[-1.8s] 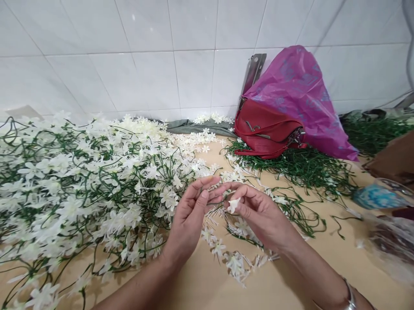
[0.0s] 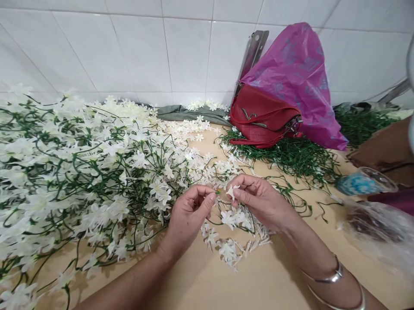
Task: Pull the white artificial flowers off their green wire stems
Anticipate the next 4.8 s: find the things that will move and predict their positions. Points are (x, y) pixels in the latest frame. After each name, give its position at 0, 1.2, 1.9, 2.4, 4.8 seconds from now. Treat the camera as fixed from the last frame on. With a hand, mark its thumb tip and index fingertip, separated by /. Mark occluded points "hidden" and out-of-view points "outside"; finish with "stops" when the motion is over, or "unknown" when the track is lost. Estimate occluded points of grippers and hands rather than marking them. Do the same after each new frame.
white artificial flower: (232, 192) (221, 194) (221, 193) (219, 194) hidden
left hand: (216, 194)/(215, 200) (214, 196)/(213, 204) (214, 196)/(214, 205) (214, 197)/(214, 206) (243, 166)/(259, 171)
right hand: (231, 191)/(232, 194) (216, 194)/(221, 197) (217, 194)/(221, 198) (214, 192)/(221, 198) (236, 182)/(236, 185)

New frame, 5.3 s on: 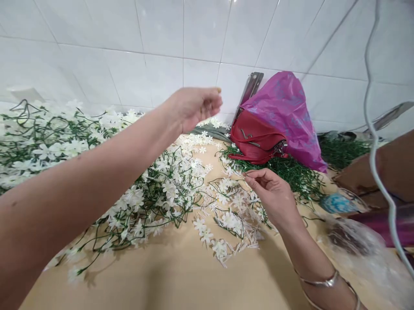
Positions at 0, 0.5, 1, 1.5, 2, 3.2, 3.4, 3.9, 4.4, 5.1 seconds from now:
green wire stem: hidden hidden hidden (206, 208) (206, 204) (194, 214) (191, 209) (192, 210) (194, 210) (187, 213)
white artificial flower: hidden hidden hidden hidden hidden (212, 207) (206, 203) (207, 204) (209, 203) (204, 202)
left hand: (216, 97)/(222, 94) (215, 195)/(213, 191) (215, 212)/(218, 216) (207, 202)/(208, 206) (205, 201)/(206, 205) (209, 206)/(210, 202) (207, 202)/(203, 194) (207, 204)/(206, 202) (208, 204)/(210, 203) (203, 202)/(199, 206)
right hand: (246, 176)/(248, 178) (218, 218)/(210, 221) (226, 171)/(224, 172) (221, 181)/(224, 178) (221, 194)/(225, 194) (214, 202)/(215, 205) (217, 197)/(217, 192) (211, 201)/(214, 204) (211, 202)/(214, 206) (213, 206)/(216, 207)

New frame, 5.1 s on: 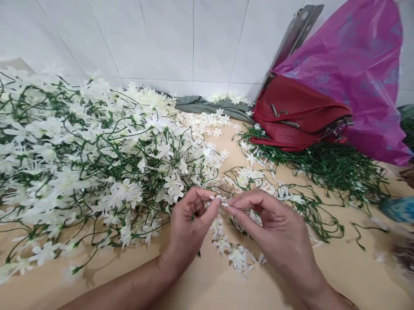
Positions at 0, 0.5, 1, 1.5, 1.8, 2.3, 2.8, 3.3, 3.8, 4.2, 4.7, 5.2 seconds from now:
green wire stem: (197, 213) (201, 214) (198, 214) (199, 217) (200, 218) (212, 207) (218, 188) (220, 199) (223, 202) (223, 205) stops
white artificial flower: (219, 201) (221, 201) (225, 198) (224, 200) (225, 199) (243, 190) (250, 178) (243, 192) (235, 199) (230, 200) (229, 201) (230, 205)
left hand: (217, 200)/(213, 204) (222, 201)/(223, 205) (220, 198)/(220, 204) (221, 198)/(222, 203) (222, 200)/(224, 204) (221, 211)/(231, 195) (218, 194)/(225, 178) (226, 203)/(233, 216) (227, 202)/(225, 213) (226, 202)/(224, 212) (224, 203)/(224, 212) (224, 206)/(222, 214)
right hand: (232, 208)/(236, 212) (232, 202)/(236, 210) (231, 200)/(236, 191) (234, 202)/(228, 201) (234, 200)/(230, 203) (245, 190)/(250, 193) (252, 183)/(256, 175) (245, 193)/(246, 193) (239, 199)/(238, 202) (231, 199)/(232, 202) (228, 202)/(231, 206) (229, 206)/(231, 210)

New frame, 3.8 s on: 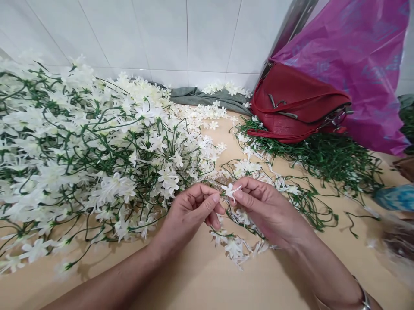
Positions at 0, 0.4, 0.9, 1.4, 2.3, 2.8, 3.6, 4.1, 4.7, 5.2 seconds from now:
white artificial flower: (230, 191) (226, 192) (225, 194) (225, 197) (225, 192) (228, 189) (227, 197) (220, 195) (223, 194) (224, 197)
left hand: (222, 194)/(220, 206) (221, 194)/(220, 205) (220, 195)/(219, 204) (219, 198)/(218, 207) (216, 194)/(218, 202) (215, 193)/(217, 198) (218, 195)/(219, 201) (217, 195)/(217, 204) (213, 192)/(216, 196) (216, 196)/(219, 201)
right hand: (234, 191)/(233, 194) (226, 191)/(228, 194) (224, 194)/(227, 199) (224, 198)/(227, 203) (228, 197)/(223, 184) (226, 189)/(230, 193) (226, 196)/(228, 201) (219, 196)/(221, 201) (239, 182)/(231, 178) (222, 196)/(226, 198)

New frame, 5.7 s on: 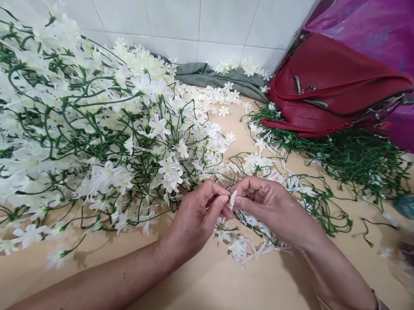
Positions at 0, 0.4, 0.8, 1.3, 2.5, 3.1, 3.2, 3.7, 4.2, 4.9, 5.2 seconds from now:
green wire stem: (228, 199) (222, 188) hidden hidden hidden hidden hidden hidden hidden hidden hidden
white artificial flower: (233, 200) (232, 188) hidden hidden hidden hidden hidden hidden hidden hidden hidden
left hand: (225, 196)/(226, 205) (223, 190)/(225, 185) (215, 186)/(216, 194) (216, 188)/(220, 171) (226, 189)/(224, 189) (225, 186)/(221, 181) (224, 186)/(220, 184) (221, 185)/(217, 186) (220, 182)/(218, 186) (227, 188)/(227, 188) (229, 191)/(232, 190)
right hand: (228, 198)/(235, 203) (248, 187)/(244, 181) (268, 166)/(268, 167) (271, 169)/(267, 170) (246, 177)/(238, 174) (260, 172)/(253, 171) (258, 173)/(253, 176) (251, 178)/(245, 180) (261, 178)/(260, 177) (237, 190)/(231, 194) (236, 188)/(235, 192)

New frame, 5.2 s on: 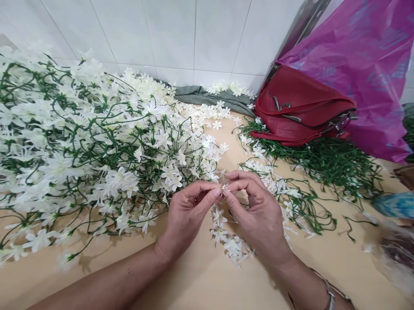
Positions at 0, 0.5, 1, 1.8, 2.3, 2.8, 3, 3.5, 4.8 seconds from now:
green wire stem: hidden hidden hidden (213, 189) (221, 196) stops
white artificial flower: hidden hidden hidden (177, 222) (132, 219) (132, 220) (131, 219) (123, 221) (125, 218)
white artificial flower: (223, 189) (237, 180) (233, 198) (264, 193) (236, 196) (235, 197) (233, 198) (226, 199) (227, 197)
left hand: (222, 192)/(225, 191) (217, 185)/(224, 179) (218, 184)/(226, 172) (220, 188)/(228, 186) (222, 194)/(222, 201) (224, 196)/(223, 202) (225, 197)/(223, 203) (220, 195)/(219, 203) (219, 196)/(218, 205)
right hand: (229, 189)/(227, 193) (240, 180)/(241, 181) (230, 195)/(234, 197) (261, 195)/(267, 195) (234, 196)/(233, 196) (233, 196)/(233, 198) (229, 196)/(230, 199) (224, 197)/(228, 200) (224, 195)/(227, 197)

